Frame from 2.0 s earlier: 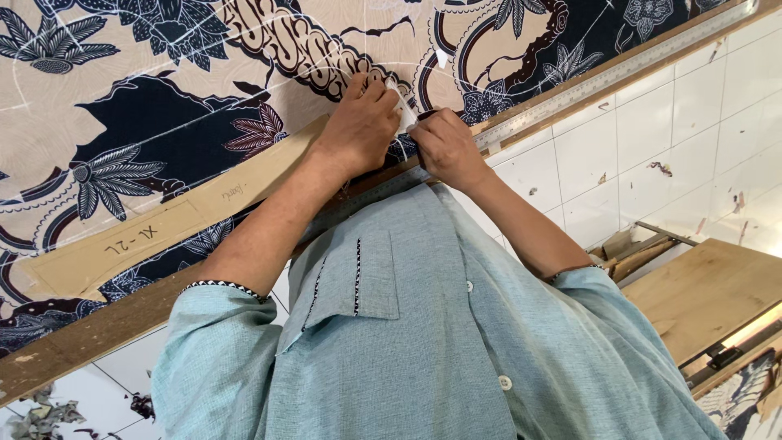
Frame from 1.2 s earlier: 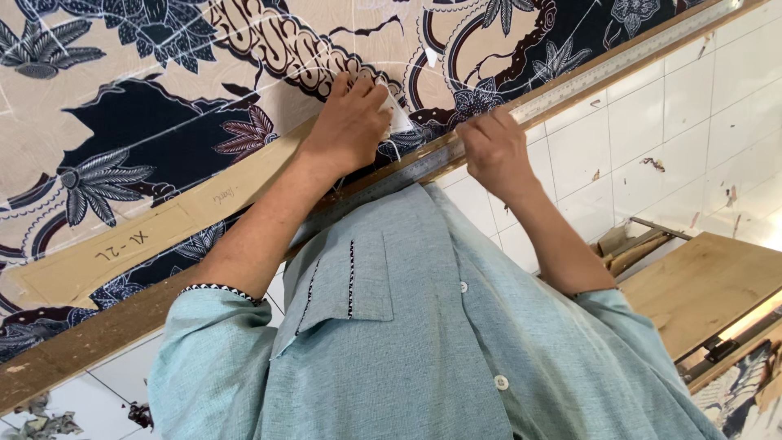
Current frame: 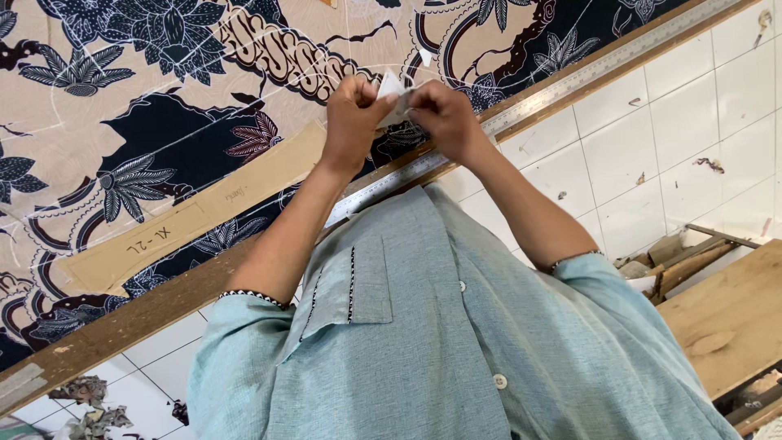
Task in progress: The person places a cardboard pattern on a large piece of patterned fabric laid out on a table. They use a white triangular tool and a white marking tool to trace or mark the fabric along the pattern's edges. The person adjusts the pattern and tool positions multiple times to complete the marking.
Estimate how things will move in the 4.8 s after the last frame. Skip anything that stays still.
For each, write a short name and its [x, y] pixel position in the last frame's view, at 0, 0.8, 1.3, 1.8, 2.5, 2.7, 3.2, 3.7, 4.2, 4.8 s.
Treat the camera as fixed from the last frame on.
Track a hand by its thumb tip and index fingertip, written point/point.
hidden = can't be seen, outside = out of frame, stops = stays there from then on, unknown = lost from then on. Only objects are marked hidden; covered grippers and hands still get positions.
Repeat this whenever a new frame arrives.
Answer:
white triangular template tool: [393, 98] [385, 115] [385, 113] [382, 114] [384, 112] [383, 110] [383, 107] [378, 82] [337, 117] [442, 130]
small white marking chalk: hidden hidden hidden hidden hidden hidden hidden [494, 139] [474, 137] hidden
left hand: [393, 97]/[374, 101] [374, 113]/[367, 105] [374, 111]/[366, 106] [371, 111]/[369, 103] [371, 111]/[365, 108] [370, 111]/[365, 107] [368, 110]/[365, 105] [363, 87]/[361, 82] [327, 118]/[323, 111] [431, 137]/[427, 125]
right hand: [411, 114]/[415, 108] [414, 120]/[421, 116] [400, 135]/[397, 131] [402, 125]/[397, 122] [408, 135]/[398, 131] [398, 136]/[391, 131] [391, 143]/[389, 139] [501, 139]/[506, 137] [478, 133]/[479, 125] [457, 118]/[457, 119]

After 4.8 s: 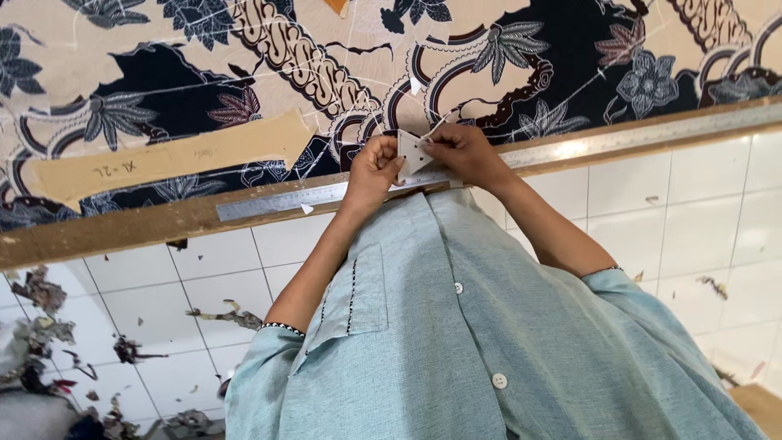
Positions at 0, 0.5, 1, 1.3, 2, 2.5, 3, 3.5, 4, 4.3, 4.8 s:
white triangular template tool: [412, 155] [418, 152] [420, 140] [411, 124] [390, 118] [389, 115] [388, 113] [399, 122] [393, 120] stops
left hand: [403, 159]/[402, 147] [400, 163]/[404, 152] [364, 147]/[365, 138] [349, 163]/[351, 151] [367, 146]/[371, 130] [381, 143]/[377, 122] [380, 142]/[378, 122] [368, 149]/[378, 131] [382, 162]/[391, 145] stops
right hand: [425, 148]/[427, 149] [444, 112]/[443, 96] [438, 133]/[445, 138] [426, 117]/[433, 122] [403, 102]/[418, 108] [412, 91]/[421, 100] [409, 109]/[417, 100] [418, 115]/[430, 116] [415, 110]/[425, 106] stops

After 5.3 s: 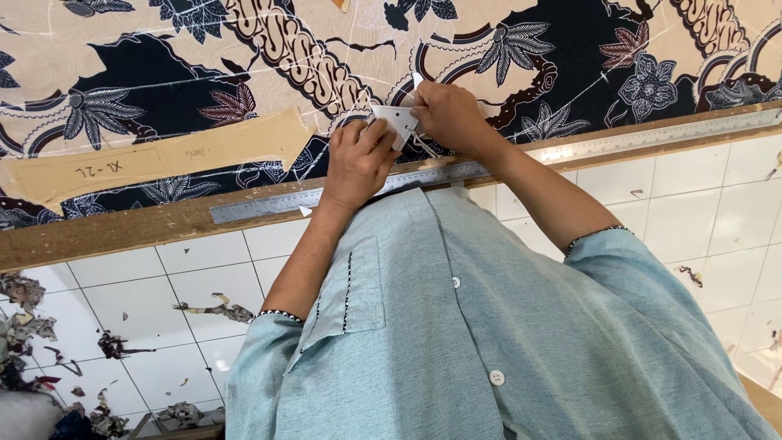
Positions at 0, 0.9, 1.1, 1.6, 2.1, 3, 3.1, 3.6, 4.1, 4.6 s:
small white marking chalk: hidden hidden [434, 80] hidden hidden [409, 163] hidden hidden hidden hidden
left hand: [394, 153]/[391, 135] [396, 152]/[392, 137] [393, 154]/[394, 137] [389, 152]/[398, 133] [386, 151]/[399, 132] [387, 146]/[407, 125] [385, 139]/[406, 124] [390, 124]/[394, 128] [389, 119]/[391, 124] [387, 127]/[393, 125]
right hand: [412, 111]/[424, 107] [437, 82]/[435, 78] [431, 85]/[429, 75] [379, 108]/[381, 101] [397, 118]/[397, 113] [415, 163]/[417, 159] [423, 156]/[424, 153] [397, 155]/[396, 148] [398, 167]/[399, 162] [413, 148]/[411, 143]

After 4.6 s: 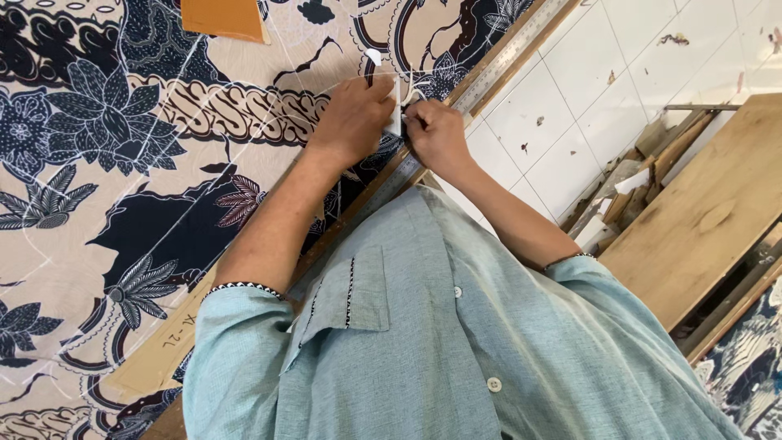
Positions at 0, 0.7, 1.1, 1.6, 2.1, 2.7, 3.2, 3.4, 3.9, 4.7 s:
white triangular template tool: [392, 105] [393, 103] [394, 106] [396, 103] [407, 99] [304, 90] [278, 182] [329, 213] [378, 194] [423, 170]
small white marking chalk: hidden [419, 82] [401, 81] [433, 80] [423, 97] [403, 104] [413, 141] [411, 174] hidden hidden
long cardboard pattern marked XL-2L: [189, 315] [189, 315] [189, 315] [189, 315] [189, 315] [189, 315] [189, 315] [189, 315] [204, 307] [173, 132]
left hand: [380, 119]/[384, 114] [385, 120]/[386, 112] [387, 119]/[393, 105] [377, 122]/[398, 107] [387, 116]/[399, 99] [276, 87]/[278, 89] [254, 165]/[233, 156] [310, 191]/[287, 177] [295, 238]/[273, 215] [196, 248]/[182, 251]
right hand: [412, 120]/[408, 117] [428, 90]/[424, 86] [409, 83]/[407, 80] [436, 84]/[435, 89] [427, 101]/[426, 97] [408, 106]/[406, 104] [422, 138]/[417, 137] [413, 165]/[409, 163] [386, 176]/[384, 176] [410, 145]/[413, 159]

